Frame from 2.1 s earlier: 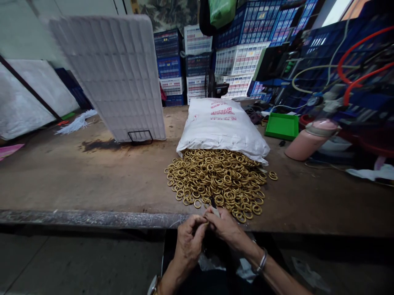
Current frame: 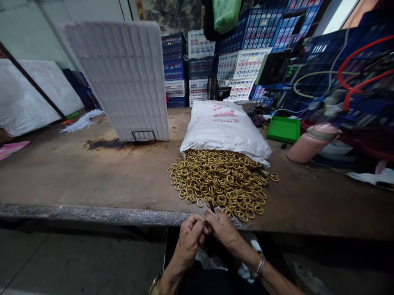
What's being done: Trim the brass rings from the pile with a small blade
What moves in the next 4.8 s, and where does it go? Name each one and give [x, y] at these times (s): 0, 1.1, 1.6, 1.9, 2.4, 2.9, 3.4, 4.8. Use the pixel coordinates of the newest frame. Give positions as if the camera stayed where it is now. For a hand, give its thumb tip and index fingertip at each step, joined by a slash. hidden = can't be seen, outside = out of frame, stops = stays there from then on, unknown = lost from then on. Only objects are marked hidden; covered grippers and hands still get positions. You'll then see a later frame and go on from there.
small blade with white handle: [212, 209] [211, 222] [222, 214] [223, 213] [228, 210] [226, 211] [223, 209] [217, 216]
brass ring: [204, 220] [204, 222] [197, 225] [196, 226] hidden hidden hidden hidden
brass ring: hidden hidden hidden hidden [221, 211] [214, 213] [215, 207] [211, 210]
left hand: [203, 218]/[206, 229] [204, 223]/[204, 234] [196, 221]/[199, 225] [196, 223]/[199, 220] [202, 225]/[203, 232] [211, 213]/[208, 210] [216, 210]/[216, 216] [212, 207]/[210, 208]
right hand: [205, 212]/[208, 227] [216, 230]/[208, 228] [229, 220]/[222, 212] [229, 217]/[227, 213] [227, 211]/[226, 210] [221, 210]/[221, 212] [218, 209]/[218, 212] [218, 216]/[212, 215]

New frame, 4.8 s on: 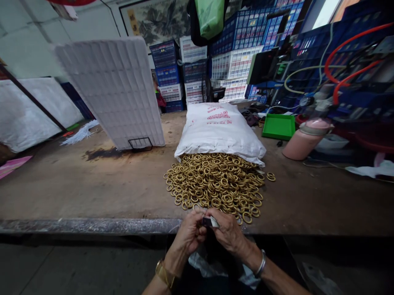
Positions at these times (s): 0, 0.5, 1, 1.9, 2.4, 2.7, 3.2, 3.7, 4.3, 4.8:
small blade with white handle: [212, 221] [216, 213] [216, 215] [218, 222] [209, 229] [218, 223] [213, 234] [220, 223] [216, 215] [218, 214]
brass ring: [204, 216] [205, 216] [205, 220] [206, 227] [200, 229] [208, 236] [203, 236] [213, 250] [196, 241] hidden
small bunch of brass rings: hidden hidden hidden hidden hidden hidden hidden hidden [192, 257] [193, 248]
left hand: [205, 213]/[204, 214] [202, 210]/[203, 217] [201, 215]/[202, 223] [201, 226]/[204, 235] [202, 231]/[203, 243] [206, 242]/[210, 256] [205, 238]/[206, 252] [209, 254]/[212, 270] [193, 231]/[197, 235] [196, 228]/[198, 237]
right hand: [212, 222]/[206, 221] [207, 210]/[207, 217] [207, 212]/[207, 218] [209, 221]/[209, 228] [216, 235]/[209, 232] [223, 229]/[217, 228] [220, 241]/[212, 239] [228, 230]/[220, 228] [219, 217]/[218, 215] [223, 218]/[218, 220]

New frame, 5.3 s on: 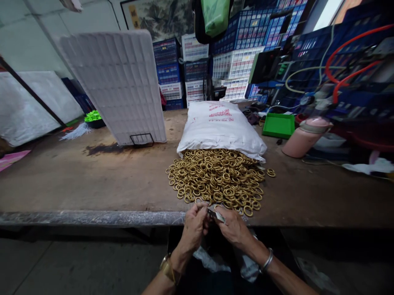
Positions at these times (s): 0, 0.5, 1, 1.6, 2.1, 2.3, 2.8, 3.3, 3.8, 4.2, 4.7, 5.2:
small blade with white handle: [217, 216] [215, 216] [218, 215] [219, 214] [219, 209] [220, 207] [216, 208] [221, 201] [213, 213] [209, 204] [198, 202] [203, 201]
brass ring: [207, 211] [205, 214] [209, 214] [207, 212] [208, 214] [208, 213] [204, 208] [209, 208] [205, 211] [197, 216] hidden hidden
small bunch of brass rings: hidden hidden hidden hidden hidden hidden hidden hidden hidden [193, 234] [184, 226] [185, 226]
left hand: [207, 206]/[208, 208] [210, 208]/[209, 215] [210, 210]/[209, 217] [206, 211]/[207, 218] [205, 210]/[204, 219] [203, 211]/[204, 218] [208, 214]/[212, 218] [207, 206]/[210, 216] [208, 208]/[208, 217] [195, 215]/[199, 224] [184, 209]/[188, 215] [190, 208]/[190, 215]
right hand: [218, 217]/[216, 222] [219, 218]/[216, 222] [216, 215]/[217, 223] [209, 211]/[211, 218] [210, 206]/[211, 214] [210, 205]/[212, 212] [207, 206]/[213, 214] [214, 199]/[217, 210] [222, 219]/[213, 215] [218, 211]/[211, 206] [203, 206]/[201, 198] [205, 204]/[202, 202]

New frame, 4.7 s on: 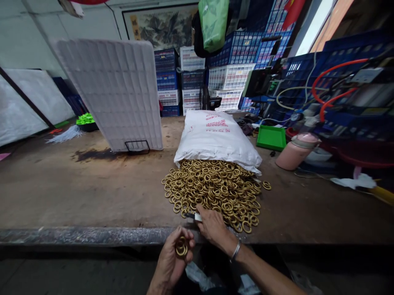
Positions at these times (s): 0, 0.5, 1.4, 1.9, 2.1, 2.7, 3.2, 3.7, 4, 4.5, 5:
small blade with white handle: [195, 216] [201, 215] [205, 218] [206, 217] [205, 217] [205, 217] [206, 218] [208, 219] [202, 227] [201, 227] [205, 221]
brass ring: hidden [199, 220] [195, 218] [196, 220] [196, 220] [196, 221] [196, 223] [196, 223] [188, 221] [188, 222] [196, 225]
left hand: [182, 227]/[186, 233] [187, 226]/[188, 232] [197, 222]/[199, 229] [196, 223]/[198, 230] [196, 222]/[197, 229] [196, 223]/[197, 230] [196, 221]/[195, 232] [192, 222]/[194, 226] [187, 219]/[188, 222] [187, 220]/[189, 223] [200, 230]/[201, 237]
right hand: [200, 221]/[198, 212] [202, 219]/[199, 217] [197, 216]/[203, 226] [199, 216]/[203, 225] [199, 216]/[204, 225] [198, 216]/[203, 225] [199, 216]/[204, 226] [202, 218]/[205, 227] [203, 231]/[200, 235] [205, 233]/[201, 235] [197, 219]/[202, 230]

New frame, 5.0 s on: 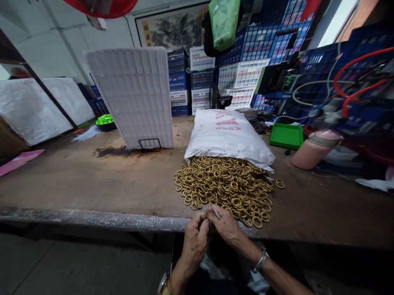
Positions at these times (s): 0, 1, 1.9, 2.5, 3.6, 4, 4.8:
small blade with white handle: [215, 212] [212, 221] [195, 206] [213, 204] [213, 209] [216, 207] [214, 210]
brass ring: [206, 215] [205, 215] [194, 229] hidden hidden hidden hidden
small bunch of brass rings: hidden hidden [189, 242] [195, 229] hidden hidden hidden
left hand: [211, 218]/[212, 226] [211, 214]/[209, 223] [193, 222]/[195, 224] [197, 210]/[197, 216] [207, 212]/[209, 218] [206, 210]/[208, 219] [203, 210]/[202, 220]
right hand: [207, 210]/[212, 220] [220, 227]/[212, 225] [203, 211]/[198, 205] [207, 203]/[206, 208] [206, 207]/[212, 217] [209, 204]/[211, 217] [206, 207]/[211, 217]

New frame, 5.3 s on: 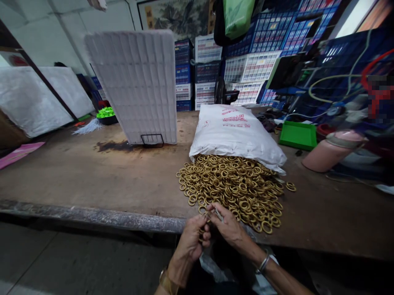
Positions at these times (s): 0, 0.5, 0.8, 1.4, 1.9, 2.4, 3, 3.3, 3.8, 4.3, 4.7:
small blade with white handle: [218, 214] [221, 213] [219, 217] [215, 213] [201, 214] [207, 211] [217, 221] [231, 225] [255, 235] [270, 231] [279, 242]
brass ring: [207, 216] [210, 220] [208, 216] [210, 223] [197, 228] [200, 233] hidden hidden hidden hidden hidden
brass ring: hidden hidden hidden hidden hidden hidden [208, 223] [221, 234] [242, 243] [260, 239] [268, 244]
small bunch of brass rings: [201, 235] [203, 238] [202, 235] [202, 244] [190, 250] [192, 246] hidden hidden hidden hidden hidden
left hand: [208, 215]/[207, 221] [212, 219]/[209, 221] [208, 216]/[206, 221] [211, 224]/[209, 229] [199, 230]/[201, 235] [202, 236]/[202, 227] [208, 219]/[209, 225] [221, 232]/[221, 241] [248, 244]/[245, 252] [267, 242]/[265, 247] [272, 242]/[270, 253]
right hand: [208, 212]/[207, 215] [212, 209]/[212, 218] [215, 217]/[216, 224] [223, 221]/[217, 220] [209, 216]/[201, 203] [214, 213]/[207, 210] [211, 222]/[211, 227] [222, 226]/[225, 235] [242, 232]/[246, 243] [259, 230]/[260, 242] [267, 237]/[267, 247]

